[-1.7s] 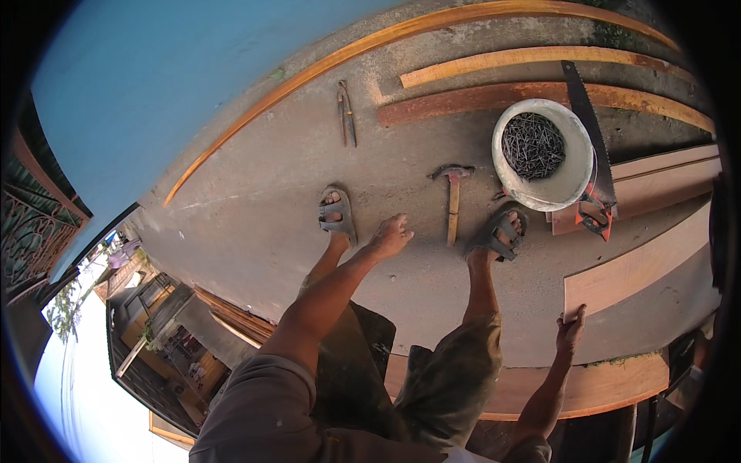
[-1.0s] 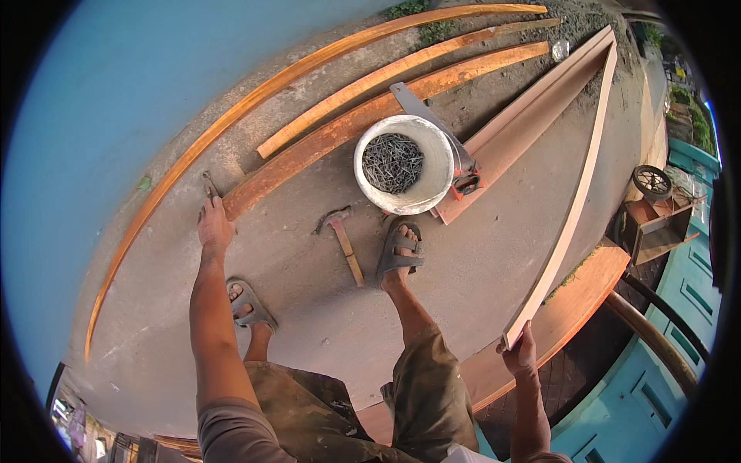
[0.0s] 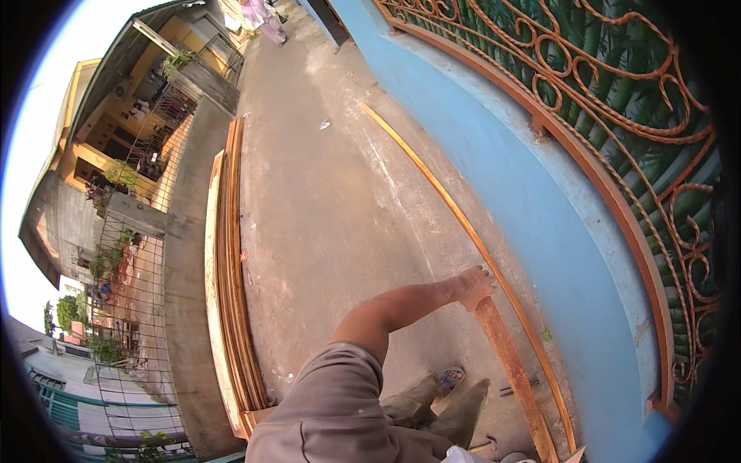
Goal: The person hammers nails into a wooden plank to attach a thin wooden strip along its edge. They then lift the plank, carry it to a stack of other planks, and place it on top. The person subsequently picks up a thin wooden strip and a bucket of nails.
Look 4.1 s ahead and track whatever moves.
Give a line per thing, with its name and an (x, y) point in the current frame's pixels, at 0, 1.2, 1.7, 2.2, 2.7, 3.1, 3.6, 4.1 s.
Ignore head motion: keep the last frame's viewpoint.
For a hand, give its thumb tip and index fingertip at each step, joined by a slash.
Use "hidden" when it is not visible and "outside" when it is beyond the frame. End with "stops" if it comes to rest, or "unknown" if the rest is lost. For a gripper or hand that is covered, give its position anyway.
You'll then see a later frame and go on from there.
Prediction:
wide pale plywood plank: (575, 456) (469, 223) (414, 152) (364, 125) (330, 100) (326, 121) (334, 151) (344, 162)
reddish-brown wooden batten: (518, 376) (422, 227) (381, 183) (358, 147) (384, 160) stops
left hand: (473, 305)/(485, 292) (359, 150)/(367, 145) (330, 115)/(335, 114) (311, 96)/(320, 91) (291, 125)/(307, 124) (312, 117)/(324, 125) (306, 107)/(312, 113) (308, 101)/(313, 107)
right hand: outside (481, 188)/(470, 189) (424, 144)/(410, 145) (386, 121)/(374, 123) (332, 105)/(327, 105) (307, 88)/(304, 88) (315, 173)/(317, 176) (336, 174)/(342, 179)

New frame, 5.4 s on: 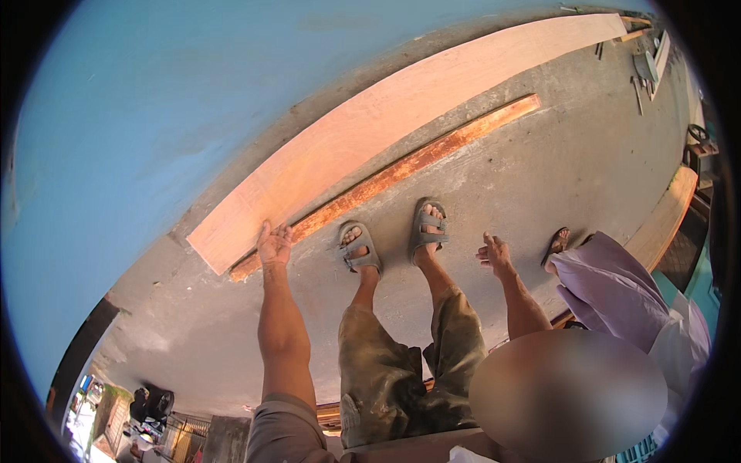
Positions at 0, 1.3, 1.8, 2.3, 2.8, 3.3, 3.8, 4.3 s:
wide pale plywood plank: (382, 116) (415, 46) stops
left hand: (263, 223)/(269, 218) (373, 297)/(362, 253) (597, 55)/(583, 54) unknown
right hand: (485, 232)/(482, 239) (610, 273)/(600, 272) (633, 255)/(626, 260) (661, 171)/(654, 175) (682, 108)/(676, 112) (685, 123)/(680, 126) unknown

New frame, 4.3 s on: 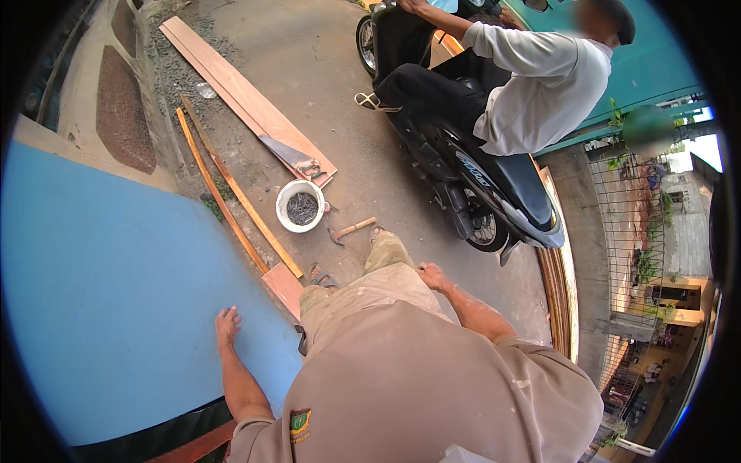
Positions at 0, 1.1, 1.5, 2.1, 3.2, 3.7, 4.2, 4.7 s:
claw hammer with wooden handle: (351, 229) (351, 229) (351, 229) (351, 229) (346, 236) (350, 223) (328, 135) (373, 111)
left hand: (234, 309)/(229, 311) (381, 277)/(372, 292) (364, 235)/(358, 246) (345, 219)/(345, 227) (355, 225)/(354, 232) (353, 215)/(356, 216) (317, 208)/(325, 205) (317, 213)/(318, 212)
right hand: (414, 270)/(417, 269) (369, 48)/(368, 36) (416, 148)/(426, 161) (367, 139)/(362, 137) (350, 175)/(349, 174) (356, 202)/(366, 202) (344, 136)/(350, 136) (380, 110)/(386, 109)

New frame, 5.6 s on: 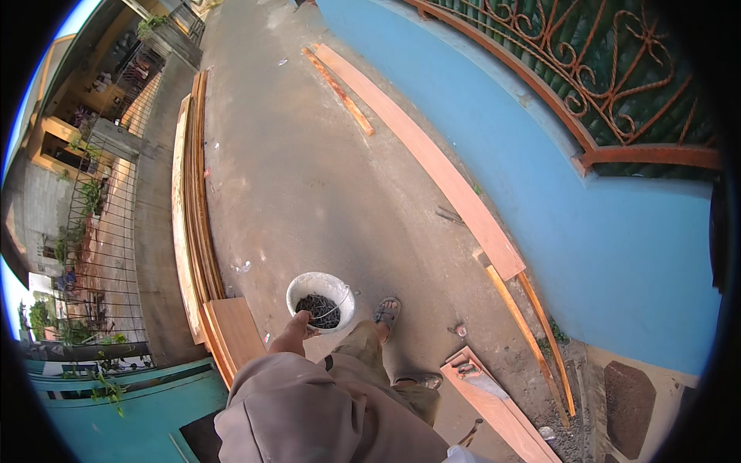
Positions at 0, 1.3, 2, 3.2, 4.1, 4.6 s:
wide pale plywood plank: (434, 162) (434, 162) (434, 162) (434, 162) (349, 77) (316, 53)
claw hammer with wooden handle: (470, 434) (420, 125) (374, 102) (305, 68) (291, 101) hidden
white bucket of nails: (321, 303) (383, 145) (346, 125) (293, 75) (312, 90) (312, 90)
left hand: (312, 317)/(315, 320) (301, 138)/(305, 150) (248, 79)/(252, 86) (252, 37)/(250, 41) (323, 56)/(325, 58) (297, 52)/(300, 52)
right hand: (457, 437)/(454, 442) (393, 127)/(394, 128) (348, 103)/(347, 105) (296, 63)/(291, 64) (290, 93)/(287, 96) (299, 78)/(302, 82)

